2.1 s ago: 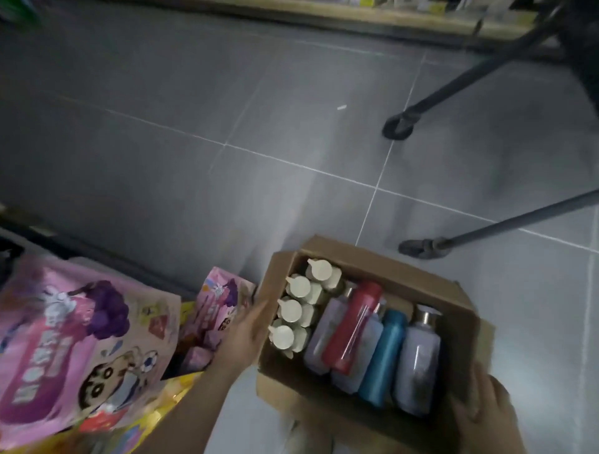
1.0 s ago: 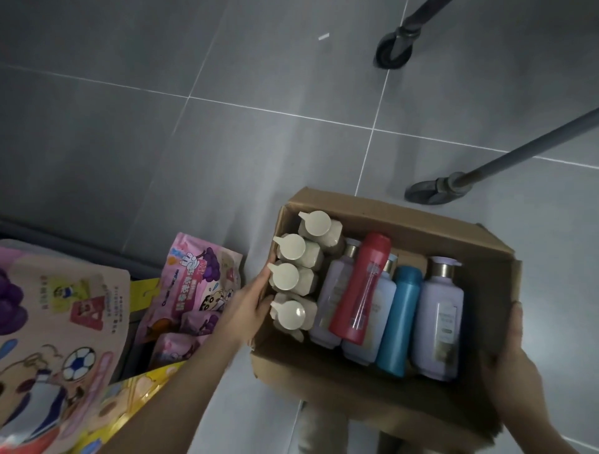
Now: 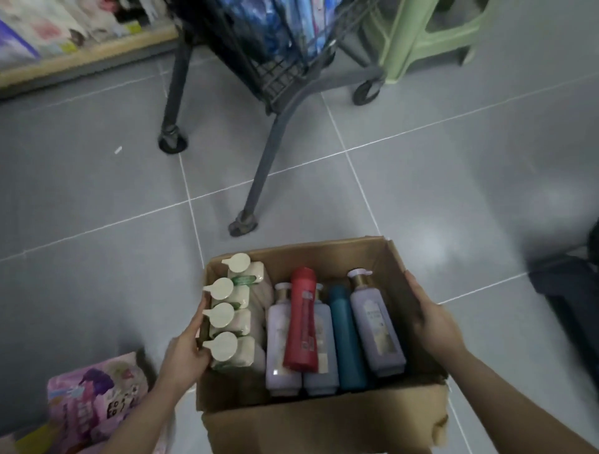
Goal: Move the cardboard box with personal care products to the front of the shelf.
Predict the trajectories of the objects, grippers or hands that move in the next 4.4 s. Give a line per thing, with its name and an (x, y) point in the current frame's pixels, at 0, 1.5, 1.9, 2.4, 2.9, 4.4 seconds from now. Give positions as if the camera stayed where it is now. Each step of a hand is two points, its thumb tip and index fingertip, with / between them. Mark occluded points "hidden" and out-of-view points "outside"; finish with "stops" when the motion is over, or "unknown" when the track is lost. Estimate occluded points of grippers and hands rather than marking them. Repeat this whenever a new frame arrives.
cardboard box: (320, 342) outside outside outside outside outside
white pump bottle with green label: (251, 280) (580, 5) outside outside outside outside
white pump bottle with green label: (234, 299) (561, 6) outside outside outside outside
white pump bottle with green label: (233, 322) (554, 15) outside outside outside outside
white pump bottle with green label: (235, 352) (547, 24) outside outside outside outside
red bottle: (301, 319) (590, 53) outside outside outside outside
blue bottle: (347, 338) outside outside outside outside outside
left hand: (205, 348)/(203, 294) (523, 14)/outside outside outside outside outside
right hand: (417, 314)/(413, 268) outside outside outside outside outside

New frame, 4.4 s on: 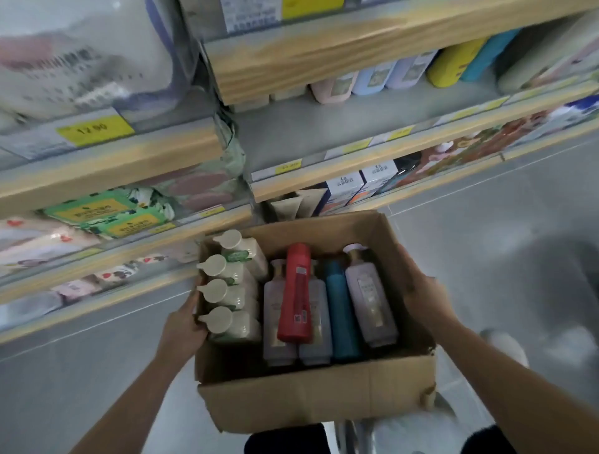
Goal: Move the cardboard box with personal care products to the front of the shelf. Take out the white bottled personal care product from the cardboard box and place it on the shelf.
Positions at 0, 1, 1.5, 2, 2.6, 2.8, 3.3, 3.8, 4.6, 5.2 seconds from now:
cardboard box: (314, 316) (400, 328) (370, 305) (336, 282) stops
white pump bottle with green label: (245, 256) (320, 293) (300, 270) (289, 255) (289, 255) (289, 255) (287, 253) (285, 250) (237, 269) (223, 287)
white pump bottle with green label: (230, 276) (312, 313) (294, 289) (282, 274) (282, 274) (282, 274) (282, 274) (282, 274) (282, 274) (276, 261)
white pump bottle with green label: (229, 299) (320, 333) (302, 306) (287, 291) stops
white pump bottle with green label: (231, 325) (336, 355) (316, 325) (297, 313) stops
red bottle: (296, 293) (377, 314) (351, 288) (331, 280) stops
blue bottle: (342, 311) (416, 319) (379, 290) (357, 276) stops
left hand: (200, 325)/(199, 275) (306, 362)/(295, 320) (288, 334)/(281, 297) (267, 290)/(249, 269) (284, 264)/(278, 245) (290, 268)/(285, 250) (252, 276)/(247, 263) (257, 273)/(257, 260) (260, 301)/(237, 282) (237, 309)/(215, 295)
right hand: (412, 287)/(401, 241) (459, 289)/(447, 256) (418, 272)/(414, 242) (399, 251)/(394, 230) (358, 259)/(349, 239) (349, 268)/(339, 249) (296, 263)/(285, 249) (289, 260)/(274, 247) (283, 289)/(270, 275) (280, 268)/(265, 251)

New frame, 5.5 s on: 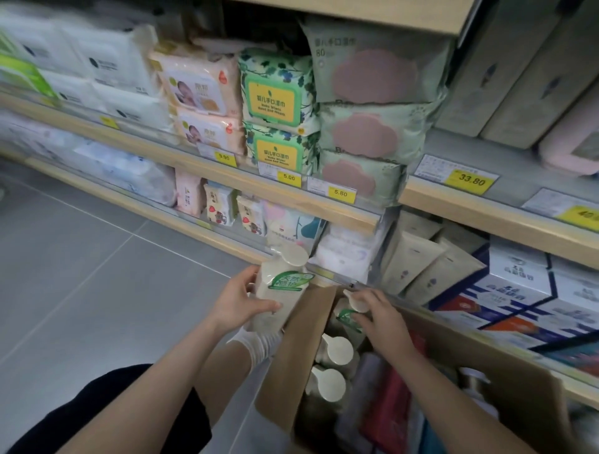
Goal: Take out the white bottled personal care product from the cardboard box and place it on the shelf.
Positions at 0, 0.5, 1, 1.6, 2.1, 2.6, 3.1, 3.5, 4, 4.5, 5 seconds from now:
white pump bottle with green label: (279, 292) (323, 250) (390, 170) (369, 168) (374, 167) (376, 166) (364, 170) (369, 172) (456, 161) (580, 108) (569, 96)
white pump bottle with green label: (351, 316) (414, 301) outside (534, 101) (535, 94) (523, 92) (497, 70) (496, 68) (490, 73) stops
left hand: (279, 308)/(274, 276) (333, 280)/(320, 236) (412, 203)/(391, 137) (379, 188)/(369, 140) (387, 188)/(372, 141) (384, 184)/(374, 143) (368, 188)/(360, 148) (375, 188)/(366, 147) (470, 187)/(457, 132) (455, 169)/(451, 152) (459, 183)/(457, 162)
right hand: (352, 315)/(352, 299) (426, 290)/(424, 260) outside (557, 81)/outside (574, 41)/(592, 31) (497, 129)/(541, 100) (476, 114)/(516, 91) (476, 110)/(522, 90) (465, 195)/(489, 143) (584, 138)/outside (550, 131)/outside

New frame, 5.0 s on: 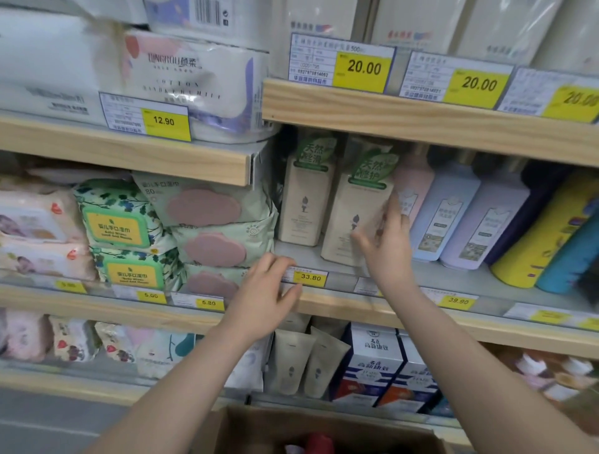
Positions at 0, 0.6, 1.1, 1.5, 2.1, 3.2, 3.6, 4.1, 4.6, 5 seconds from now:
white pump bottle with green label: (358, 206) (354, 198) (346, 218) stops
white pump bottle with green label: outside outside outside outside outside outside outside (202, 372) (223, 307) (221, 297)
white pump bottle with green label: outside outside outside outside outside outside outside outside (348, 230) (325, 200)
left hand: (299, 282)/(296, 263) (299, 285)/(296, 262) (217, 373)/(218, 338) outside outside outside outside/(141, 453) (209, 395)/(188, 336) (233, 321)/(210, 270) (227, 312)/(207, 268)
right hand: (352, 231)/(388, 194) (362, 234)/(389, 189) (319, 333)/(327, 287) outside outside outside outside (326, 413)/(329, 352) (366, 200)/(377, 160) (338, 183)/(344, 136)

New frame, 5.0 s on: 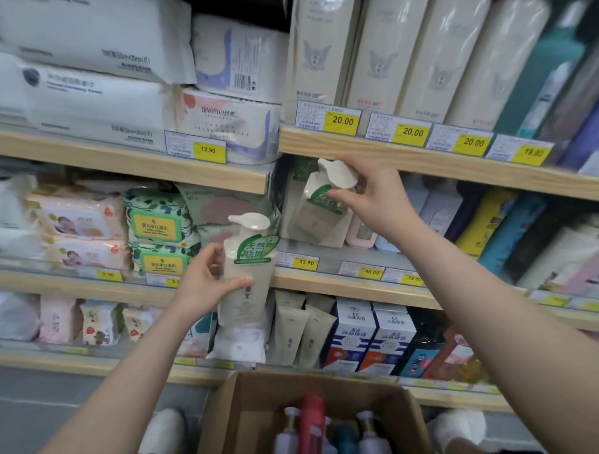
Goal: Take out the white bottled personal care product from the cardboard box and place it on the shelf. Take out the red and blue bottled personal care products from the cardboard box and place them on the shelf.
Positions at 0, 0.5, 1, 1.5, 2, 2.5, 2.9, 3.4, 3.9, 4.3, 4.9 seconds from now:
white pump bottle with green label: (247, 271) (246, 269) (255, 268) (251, 270) (253, 267) (326, 273) (363, 215) (344, 217) (342, 215) (340, 230) (340, 230)
white pump bottle with green label: (321, 203) (319, 217) (317, 212) (299, 209) (303, 209) stops
red bottle: (312, 426) (312, 426) (312, 426) (312, 426) (312, 426) (312, 426) (312, 426) (312, 426) (312, 426) (312, 426) outside
left hand: (252, 281)/(236, 252) (251, 278)/(235, 246) (260, 276)/(244, 248) (254, 277)/(240, 250) (257, 273)/(241, 247) (319, 276)/(308, 254) (291, 278)/(274, 252) (295, 285)/(275, 251) (294, 284)/(282, 251) (256, 376)/(244, 336) (241, 442)/(230, 392)
right hand: (328, 193)/(331, 164) (322, 191)/(330, 175) (313, 216)/(339, 183) (297, 217)/(305, 199) (300, 227)/(313, 205) (322, 296)/(329, 264) (357, 237)/(369, 207) (342, 229)/(358, 209) (340, 226)/(352, 208) (342, 327)/(354, 302) (297, 453)/(319, 427)

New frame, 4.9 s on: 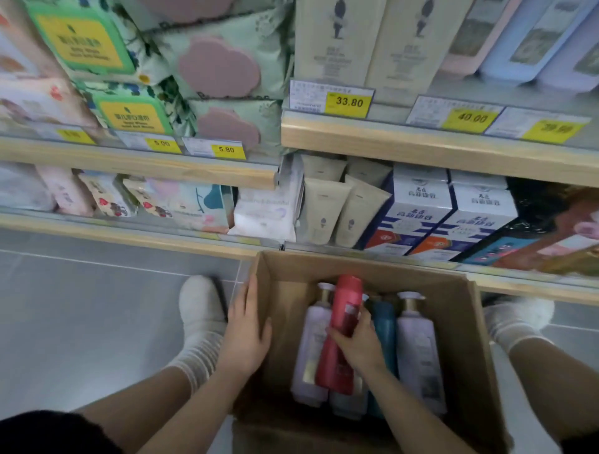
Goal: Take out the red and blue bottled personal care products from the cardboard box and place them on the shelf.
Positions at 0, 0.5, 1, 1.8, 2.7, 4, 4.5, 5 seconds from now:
red bottle: (341, 334) (349, 340) (352, 320) (311, 342) (391, 277) (486, 137) (498, 136) outside
blue bottle: (384, 346) (384, 346) (384, 346) (384, 369) (543, 311) outside outside outside
left hand: (268, 319)/(252, 273) (283, 305)/(262, 275) (365, 298)/(360, 286) (332, 319)/(322, 317) (441, 249)/(408, 231) (547, 92)/(503, 78) (561, 90)/(517, 72) outside
right hand: (330, 329)/(355, 306) (335, 336)/(350, 304) (353, 332)/(367, 296) (375, 324)/(382, 308) (534, 285)/(595, 225) outside outside outside

